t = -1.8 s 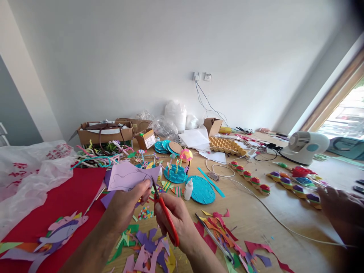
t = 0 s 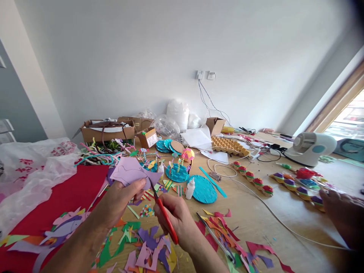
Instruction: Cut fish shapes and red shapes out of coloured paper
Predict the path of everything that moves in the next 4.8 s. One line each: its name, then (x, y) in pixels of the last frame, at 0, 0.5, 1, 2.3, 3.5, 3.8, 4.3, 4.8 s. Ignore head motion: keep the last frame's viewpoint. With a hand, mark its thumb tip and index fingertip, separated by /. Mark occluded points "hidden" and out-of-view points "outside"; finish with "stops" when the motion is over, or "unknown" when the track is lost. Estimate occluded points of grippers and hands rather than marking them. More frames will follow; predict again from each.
purple paper with fish outline: (133, 173) (132, 173) (134, 174) (134, 175) (140, 178) stops

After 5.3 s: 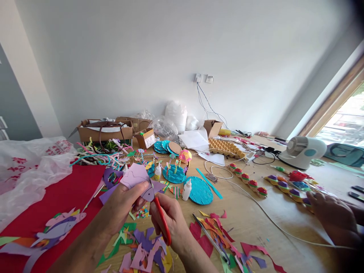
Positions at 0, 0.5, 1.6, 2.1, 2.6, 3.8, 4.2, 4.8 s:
left hand: (151, 183)/(139, 198) (148, 184)/(134, 200) (147, 185)/(132, 200) (146, 187)/(132, 204) (147, 184)/(146, 186) (147, 184)/(149, 185) (145, 186)/(145, 189) (142, 186)/(132, 193)
right hand: (148, 203)/(156, 217) (148, 206)/(154, 219) (142, 205)/(155, 220) (144, 205)/(155, 220) (144, 203)/(154, 218) (145, 204)/(156, 218) (145, 208)/(155, 221) (143, 209)/(155, 222)

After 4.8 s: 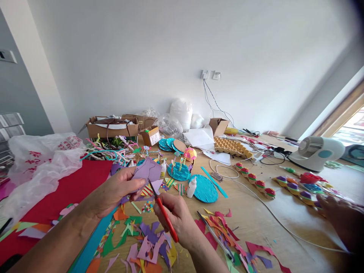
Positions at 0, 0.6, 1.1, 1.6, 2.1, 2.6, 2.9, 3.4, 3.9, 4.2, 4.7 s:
red-handled scissors: (163, 209) (164, 205) (164, 205) (165, 206) (165, 207) (164, 207) (163, 207) (163, 207) (168, 203) stops
purple paper with fish outline: (147, 174) (151, 170) (152, 172) (153, 173) (154, 176) (156, 176) (157, 178) (158, 178) (158, 167) (160, 168) (145, 159)
left hand: (150, 181)/(140, 188) (154, 176)/(148, 185) (154, 179)/(149, 187) (152, 179)/(145, 189) (152, 176)/(143, 188) (150, 173)/(145, 185) (149, 170)/(145, 180) (149, 168)/(147, 177) (153, 171)/(148, 173) (156, 177)/(153, 173) (152, 165)/(149, 176)
right hand: (150, 203)/(162, 217) (153, 200)/(162, 214) (153, 201)/(163, 215) (151, 201)/(162, 216) (151, 203)/(163, 217) (150, 202)/(163, 217) (150, 204)/(162, 217) (150, 204)/(163, 217) (155, 196)/(160, 211) stops

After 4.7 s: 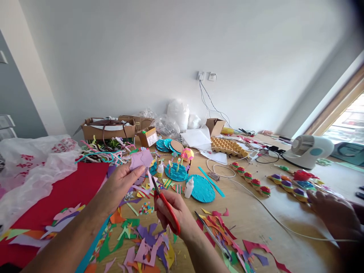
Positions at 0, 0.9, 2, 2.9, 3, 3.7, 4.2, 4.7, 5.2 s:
red-handled scissors: (166, 203) (184, 184) (165, 207) (167, 206) (167, 206) (165, 209) stops
purple paper with fish outline: (142, 160) (162, 189) (144, 175) (145, 180) stops
left hand: (148, 166)/(146, 177) (165, 191)/(165, 186) (152, 178)/(150, 175) (152, 181)/(151, 184) (151, 181)/(150, 186) (152, 183)/(149, 188) (150, 182)/(150, 187) (152, 182)/(152, 182) (153, 182)/(157, 181)
right hand: (154, 197)/(159, 211) (164, 193)/(174, 187) (152, 200)/(159, 217) (157, 200)/(155, 218) (157, 200)/(157, 220) (155, 203)/(152, 218) (154, 203)/(156, 219) (151, 201)/(155, 216) (149, 200)/(156, 215)

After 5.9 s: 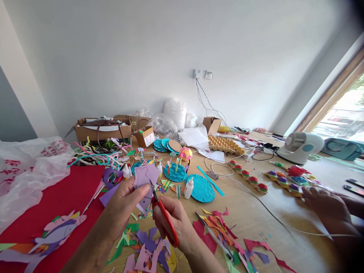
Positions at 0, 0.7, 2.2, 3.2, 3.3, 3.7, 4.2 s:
red-handled scissors: (163, 211) (160, 211) (159, 213) (157, 215) stops
purple paper with fish outline: (146, 182) (145, 185) (141, 190) (139, 193) (139, 193) (139, 194) (137, 195)
left hand: (151, 184)/(155, 185) (148, 183)/(148, 191) (146, 185)/(148, 192) (142, 183)/(140, 193) (143, 182)/(141, 193) (143, 183)/(140, 194) (142, 179)/(139, 187)
right hand: (149, 204)/(156, 220) (146, 206)/(156, 221) (148, 209)/(158, 223) (147, 213)/(155, 225) (147, 214)/(155, 225) (147, 212)/(156, 224) (143, 213)/(154, 225)

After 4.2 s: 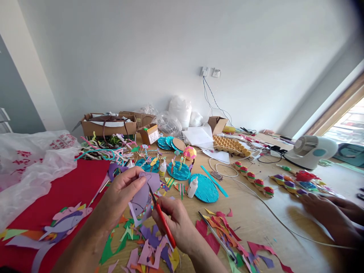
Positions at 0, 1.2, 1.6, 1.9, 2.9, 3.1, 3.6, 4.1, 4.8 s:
red-handled scissors: (160, 214) (164, 208) (162, 212) (163, 211) (166, 214) (169, 215) (167, 210) (171, 217) (170, 217)
purple paper with fish outline: (144, 192) (150, 185) (149, 185) (140, 175) (154, 179) (157, 183) (159, 181) (162, 186) (161, 188)
left hand: (149, 176)/(145, 184) (154, 175)/(150, 174) (152, 173)/(146, 175) (145, 168)/(136, 169) (153, 173)/(148, 173) (159, 176)/(149, 176) (159, 177)/(152, 178) (162, 181)/(157, 181) (155, 180)/(153, 189)
right hand: (149, 210)/(160, 222) (152, 198)/(157, 218) (150, 204)/(154, 218) (153, 209)/(158, 222) (153, 201)/(152, 217) (153, 200)/(156, 218) (153, 198)/(159, 219) (155, 200)/(161, 222) (153, 201)/(158, 215)

